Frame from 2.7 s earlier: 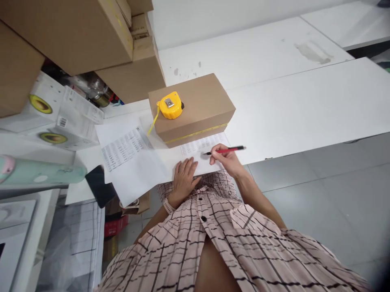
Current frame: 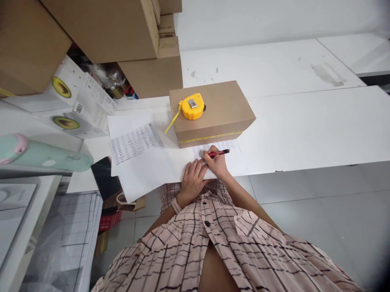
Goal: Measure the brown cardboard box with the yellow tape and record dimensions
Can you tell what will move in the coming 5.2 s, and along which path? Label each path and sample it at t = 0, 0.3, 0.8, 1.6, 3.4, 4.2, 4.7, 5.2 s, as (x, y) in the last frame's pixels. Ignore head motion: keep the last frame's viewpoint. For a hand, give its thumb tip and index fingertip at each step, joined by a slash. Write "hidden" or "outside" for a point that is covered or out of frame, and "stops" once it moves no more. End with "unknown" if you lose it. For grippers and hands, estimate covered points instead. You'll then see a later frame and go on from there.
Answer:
yellow tape measure: (193, 106) (193, 106) (193, 106) (193, 106) (134, 110) (157, 105) stops
red and black pen: (217, 152) (218, 153) (218, 153) (224, 152) (269, 162) stops
left hand: (208, 179)/(206, 165) (208, 178)/(206, 165) (208, 179)/(206, 165) (208, 178)/(206, 165) (128, 98)/(129, 104) (156, 93)/(156, 100) (156, 93)/(157, 99) (154, 92)/(152, 98)
right hand: (203, 151)/(209, 157) (204, 151)/(209, 157) (204, 151)/(210, 157) (209, 149)/(213, 156) (246, 87)/(252, 89) (245, 91)/(245, 102) (242, 91)/(243, 101) (245, 92)/(242, 102)

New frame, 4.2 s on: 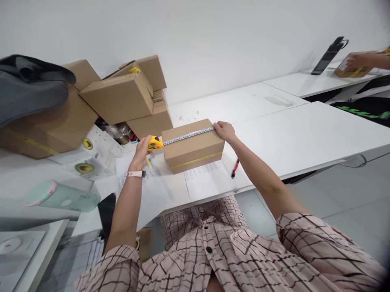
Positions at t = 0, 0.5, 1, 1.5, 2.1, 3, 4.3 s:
yellow tape measure: (154, 144) (155, 144) (153, 144) (203, 177) (207, 164) (172, 171) (212, 173)
brown cardboard box with yellow tape strip: (193, 146) (193, 146) (193, 146) (193, 146) (193, 146) (194, 145) (188, 137)
left hand: (152, 136)/(153, 140) (152, 136)/(154, 140) (151, 136)/(151, 140) (205, 173)/(206, 168) (208, 155)/(210, 159) (175, 169)/(167, 163) (218, 174)/(210, 166)
right hand: (215, 124)/(217, 131) (213, 125)/(216, 130) (216, 125)/(216, 131) (192, 116)/(193, 123) (190, 123)/(190, 126) (220, 130)/(216, 128) (191, 108)/(195, 114)

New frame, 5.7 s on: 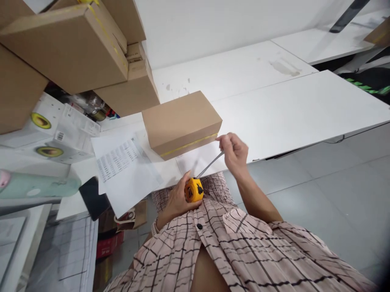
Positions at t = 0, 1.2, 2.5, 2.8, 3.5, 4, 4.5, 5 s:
yellow tape measure: (194, 191) (177, 111) stops
red and black pen: (228, 153) (228, 153) (190, 152) (193, 148) (195, 148) stops
left hand: (200, 199)/(191, 171) (189, 126)/(180, 108) (198, 177)/(197, 161) stops
right hand: (222, 137)/(214, 145) (200, 166)/(198, 158) (184, 148)/(185, 150) (185, 148)/(190, 149) (187, 150)/(193, 153) stops

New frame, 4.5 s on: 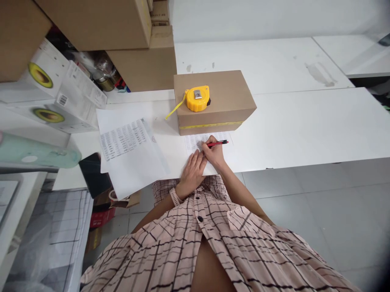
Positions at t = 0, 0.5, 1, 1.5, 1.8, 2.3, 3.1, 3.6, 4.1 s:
yellow tape measure: (198, 98) (198, 98) (198, 98) (198, 98) (198, 98) (198, 98) (210, 112) (177, 97) (149, 90)
red and black pen: (215, 144) (215, 143) (216, 144) (215, 143) (216, 142) (235, 151) (238, 147) stops
left hand: (205, 173)/(207, 156) (206, 173)/(207, 156) (205, 173)/(206, 156) (205, 173)/(206, 156) (205, 173)/(206, 156) (205, 173)/(207, 156) (223, 115)/(212, 90) (184, 93)/(174, 80) (153, 80)/(149, 84)
right hand: (202, 143)/(208, 147) (203, 144)/(208, 147) (203, 144)/(209, 147) (203, 143)/(209, 146) (204, 144)/(209, 147) (230, 142)/(230, 141) (257, 136)/(249, 130) (267, 78)/(268, 81) (239, 86)/(240, 90)

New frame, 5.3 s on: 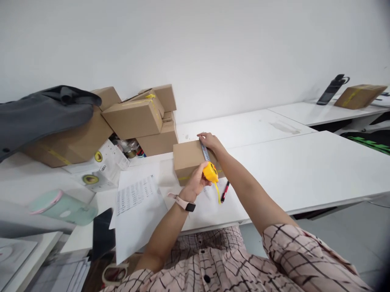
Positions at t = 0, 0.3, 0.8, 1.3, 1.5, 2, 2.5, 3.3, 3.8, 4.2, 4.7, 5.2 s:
yellow tape measure: (210, 172) (213, 174) (186, 187) (171, 164) (178, 164) (209, 188) (209, 188) (202, 232) (195, 203) (189, 159) (191, 158) (189, 166)
red and black pen: (225, 191) (225, 191) (225, 191) (225, 191) (225, 191) (225, 191) (225, 191) (225, 191) (225, 191) (228, 184) (231, 179) (234, 187)
brown cardboard box with yellow tape strip: (196, 161) (196, 161) (196, 161) (199, 158) (201, 155) (197, 149) (197, 151) (200, 161) stops
left hand: (209, 159)/(212, 165) (213, 164)/(215, 170) (192, 185)/(185, 174) (170, 157)/(168, 159) (182, 158)/(177, 155) (213, 186)/(209, 181) (214, 189)/(208, 181) (206, 249)/(204, 222) (199, 213)/(187, 186) (195, 166)/(192, 151) (202, 167)/(193, 152) (222, 222)/(215, 199)
right hand: (201, 137)/(198, 136) (201, 139)/(198, 140) (230, 129)/(225, 132) (218, 138)/(219, 140) (213, 132)/(211, 137) (206, 122)/(207, 135) (201, 129)/(207, 135) (231, 166)/(225, 174) (228, 187)/(225, 190) (226, 183)/(227, 181) (232, 187)/(231, 183) (235, 190)/(231, 186)

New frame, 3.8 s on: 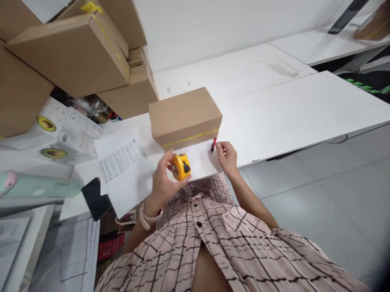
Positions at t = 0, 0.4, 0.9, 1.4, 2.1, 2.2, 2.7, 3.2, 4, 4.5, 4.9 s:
yellow tape measure: (181, 166) (170, 117) (172, 116) (170, 126) stops
red and black pen: (213, 145) (216, 141) (220, 136) (222, 143) (200, 157) (203, 156) (204, 151) stops
left hand: (188, 173)/(171, 149) (179, 125)/(173, 108) (188, 127)/(175, 109) (210, 175)/(204, 157) (205, 177)/(204, 168) stops
right hand: (217, 144)/(214, 148) (214, 141)/(216, 139) (220, 144)/(219, 140) (223, 146)/(219, 143) (201, 156)/(198, 156) (196, 154)/(198, 157) (195, 152)/(202, 156) stops

